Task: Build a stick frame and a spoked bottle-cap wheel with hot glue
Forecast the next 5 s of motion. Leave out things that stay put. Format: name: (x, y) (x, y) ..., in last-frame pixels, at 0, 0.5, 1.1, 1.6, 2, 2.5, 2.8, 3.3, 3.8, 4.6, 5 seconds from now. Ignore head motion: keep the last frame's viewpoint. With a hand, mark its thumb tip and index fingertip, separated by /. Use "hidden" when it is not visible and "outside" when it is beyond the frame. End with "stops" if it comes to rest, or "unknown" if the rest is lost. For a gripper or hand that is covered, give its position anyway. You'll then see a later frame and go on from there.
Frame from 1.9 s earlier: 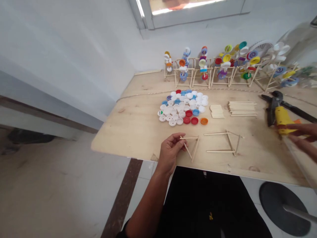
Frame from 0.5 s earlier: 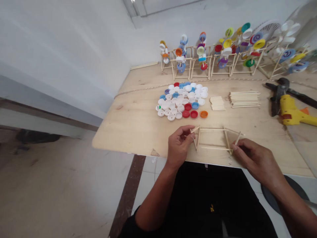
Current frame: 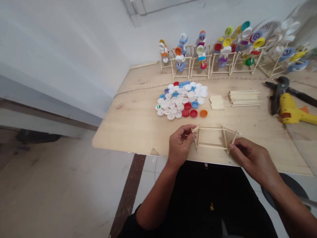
left hand: (197, 134)/(196, 128) (197, 134)/(197, 128) (198, 134)/(198, 127) (199, 134)/(199, 128) (199, 134)/(199, 128) (198, 142)/(197, 132) (198, 142)/(199, 137) (198, 144)/(200, 138) (199, 144)/(201, 140) (199, 145)/(200, 142) (199, 144)/(199, 142)

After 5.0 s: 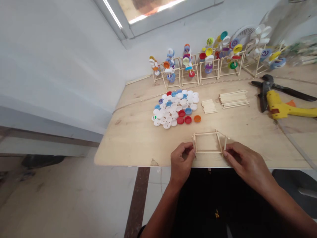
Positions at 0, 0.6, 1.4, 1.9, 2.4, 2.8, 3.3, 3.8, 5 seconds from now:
left hand: (195, 150)/(195, 147) (195, 149)/(195, 148) (194, 150)/(196, 148) (194, 149)/(196, 149) (194, 150)/(195, 149) (195, 150)/(195, 149) (190, 145)/(189, 141) (191, 150)/(193, 147) (179, 143)/(183, 144)
right hand: (225, 153)/(225, 153) (227, 156)/(225, 153) (226, 154)/(225, 152) (226, 155)/(225, 153) (226, 154)/(225, 152) (226, 155)/(224, 153) (227, 155)/(226, 154) (234, 156)/(231, 152) (241, 135)/(239, 136)

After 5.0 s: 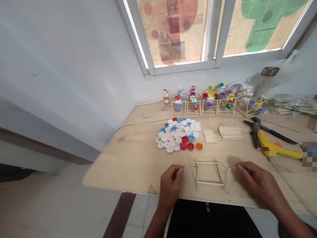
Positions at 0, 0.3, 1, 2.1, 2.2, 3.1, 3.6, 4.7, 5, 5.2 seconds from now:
wooden stick: hidden hidden (229, 142) (207, 165) (207, 165) (206, 165) (206, 165) (241, 163) (238, 165) (237, 166)
left hand: (182, 169)/(185, 171) (180, 170)/(183, 171) (181, 170)/(183, 172) (193, 170)/(195, 165) (193, 170)/(196, 166) (193, 170)/(194, 166) (193, 170)/(195, 166) (192, 178)/(194, 174) (195, 179)/(196, 174) (196, 178)/(198, 176)
right hand: (239, 167)/(237, 168) (239, 146)/(238, 146) (232, 141)/(234, 145) (217, 166)/(213, 165) (216, 166)/(212, 165) (214, 166)/(209, 165) (214, 166)/(210, 165) (246, 169)/(246, 167) (246, 173)/(245, 172) (247, 175)/(243, 172)

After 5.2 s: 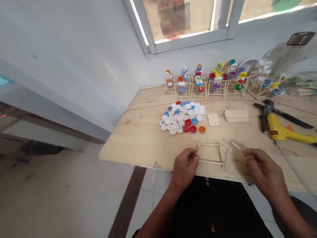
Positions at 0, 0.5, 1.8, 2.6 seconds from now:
triangular stick frame: (198, 153) (199, 153) (154, 150) (134, 139)
stick frame with two rails: (217, 153) (218, 154) (166, 150) (143, 139)
wooden stick: (239, 149) (236, 150) (181, 142) (158, 135)
left hand: (196, 158)/(198, 155) (198, 157)/(199, 158) (153, 151)/(156, 153) (130, 141)/(132, 139)
right hand: (248, 157)/(244, 155) (234, 163)/(232, 154) (180, 149)/(182, 150) (158, 143)/(156, 142)

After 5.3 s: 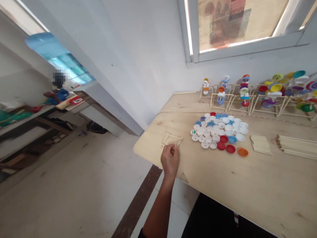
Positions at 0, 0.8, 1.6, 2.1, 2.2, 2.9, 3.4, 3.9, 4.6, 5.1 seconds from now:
wooden stick: hidden (275, 196) (271, 207) (268, 206) (268, 206) (269, 208) (265, 206) (264, 205) (256, 193) (256, 189)
left hand: (176, 148)/(176, 147) (173, 152)/(170, 148) (246, 189)/(252, 189) (241, 185)/(246, 186) (241, 186)/(246, 186) (245, 189)/(246, 189) (248, 192)/(247, 190) (245, 190)/(246, 191) (214, 142)/(217, 138) (213, 135)/(214, 135)

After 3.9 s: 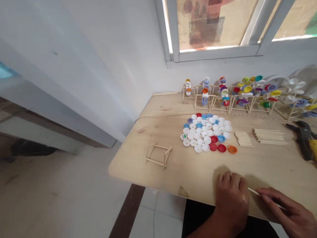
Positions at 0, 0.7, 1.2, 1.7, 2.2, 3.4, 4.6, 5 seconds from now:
wooden stick: (264, 197) (278, 186) (277, 182) (227, 160) (223, 158) stops
white bottle cap with hole: hidden hidden hidden (210, 165) (238, 177) (249, 174) stops
translucent white bottle cap: (198, 149) (198, 149) (198, 149) (198, 149) (198, 149) hidden (202, 161) (190, 150)
left hand: (242, 185)/(243, 186) (208, 144)/(210, 140) (204, 136)/(206, 137) (210, 167)/(207, 169) (241, 180)/(237, 187) (195, 148)/(194, 147) (203, 164)/(202, 155) (191, 154)/(190, 143)
right hand: (261, 199)/(257, 195) (258, 195)/(250, 190) (253, 190)/(247, 185) (222, 166)/(215, 162) (241, 185)/(233, 173) (253, 181)/(248, 170) (252, 180)/(246, 168) (252, 179)/(246, 168)

